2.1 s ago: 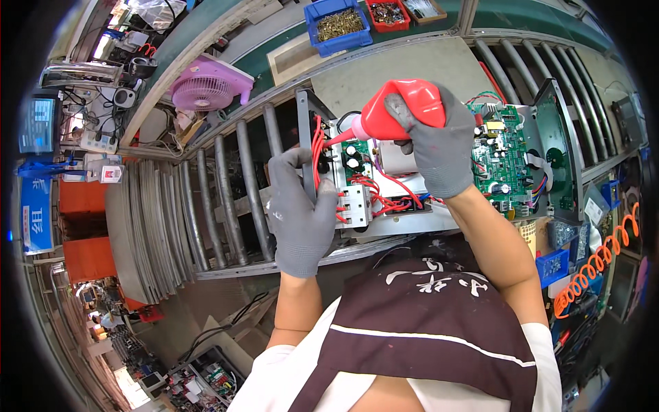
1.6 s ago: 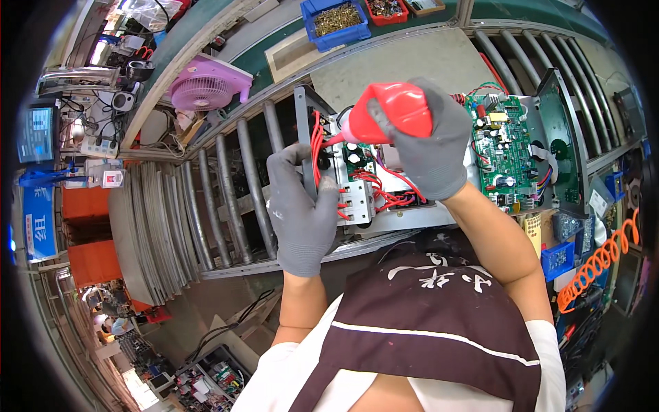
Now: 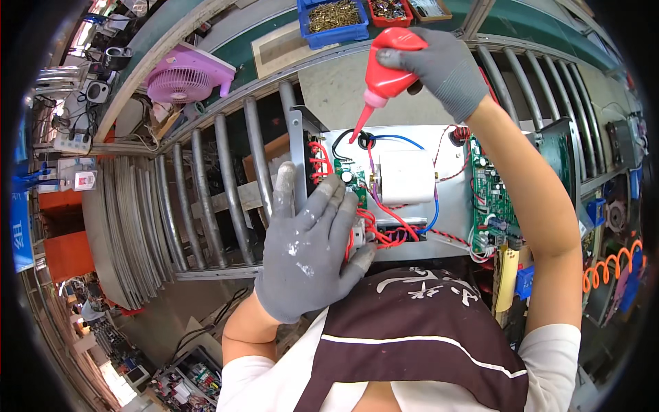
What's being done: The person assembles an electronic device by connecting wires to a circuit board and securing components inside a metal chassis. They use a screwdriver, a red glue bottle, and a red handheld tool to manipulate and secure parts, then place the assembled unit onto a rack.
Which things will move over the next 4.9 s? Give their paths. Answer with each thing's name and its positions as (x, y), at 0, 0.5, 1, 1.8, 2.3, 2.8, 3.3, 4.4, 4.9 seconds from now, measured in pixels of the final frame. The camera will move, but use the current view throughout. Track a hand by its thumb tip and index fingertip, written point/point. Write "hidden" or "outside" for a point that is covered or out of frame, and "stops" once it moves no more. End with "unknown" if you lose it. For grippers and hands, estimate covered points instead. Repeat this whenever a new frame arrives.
red glue bottle: (391, 65) (361, 81) (373, 75) (391, 79) (398, 118) (405, 234) (390, 249) (405, 232) (419, 244)
left hand: (361, 246)/(351, 196) (338, 237)/(332, 191) (316, 275)/(314, 253) (303, 267)/(309, 248) (307, 266)/(317, 242) (307, 265)/(318, 242) (305, 264)/(319, 241) (310, 275)/(318, 267) (311, 276)/(315, 267)
right hand: (377, 54)/(385, 48) (349, 76)/(354, 70) (360, 69)/(361, 62) (375, 74)/(383, 63) (386, 120)/(400, 96) (425, 246)/(426, 226) (404, 256)/(411, 249) (412, 261)/(417, 223) (418, 268)/(431, 239)

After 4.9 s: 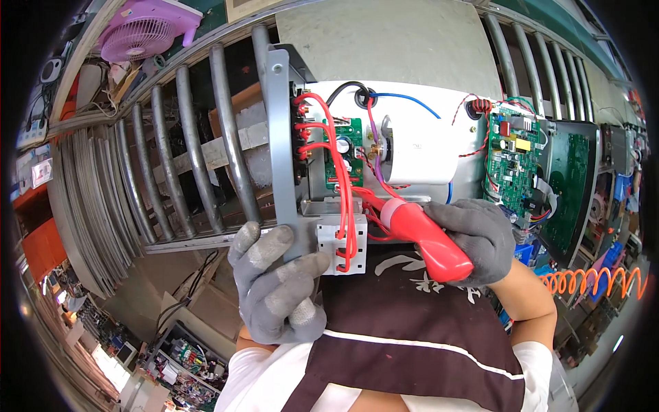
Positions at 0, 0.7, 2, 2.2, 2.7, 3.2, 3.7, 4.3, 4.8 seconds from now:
red glue bottle: (426, 238) (447, 254) (620, 108) (575, 32) (514, 14) (506, 13) (493, 10) (606, 228) (558, 211)
left hand: (304, 292)/(308, 280) (285, 288)/(288, 255) outside outside outside outside outside outside outside
right hand: (421, 262)/(444, 237) (441, 271)/(454, 250) unknown

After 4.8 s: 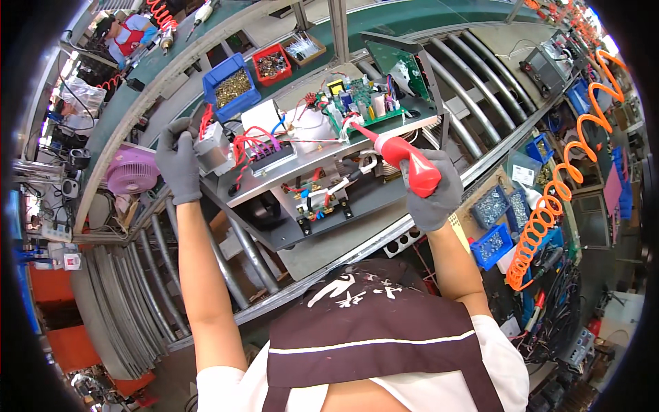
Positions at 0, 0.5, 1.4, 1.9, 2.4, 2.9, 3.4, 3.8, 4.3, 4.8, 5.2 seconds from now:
red glue bottle: (409, 164) (414, 161) (410, 165) (450, 156) (446, 135) (455, 138) (480, 138) (475, 202) (438, 189) (443, 175) (465, 199)
left hand: (184, 132)/(187, 121) (184, 130)/(187, 119) (183, 135)/(186, 122) (176, 141)/(177, 127) (163, 154)/(163, 140) (162, 156)/(162, 141) (168, 142)/(168, 127) (176, 133)/(174, 118) (182, 124)/(183, 110) (184, 114)/(186, 101) (183, 115)/(186, 102)
right hand: (403, 166)/(417, 163) (406, 163)/(419, 162) (402, 172)/(417, 167) (447, 155)/(459, 153) (442, 135)/(452, 134) (449, 138)/(460, 135) (486, 138)/(482, 129) (473, 199)/(479, 200) (437, 192)/(443, 188) (442, 175)/(449, 175) (466, 196)/(472, 193)

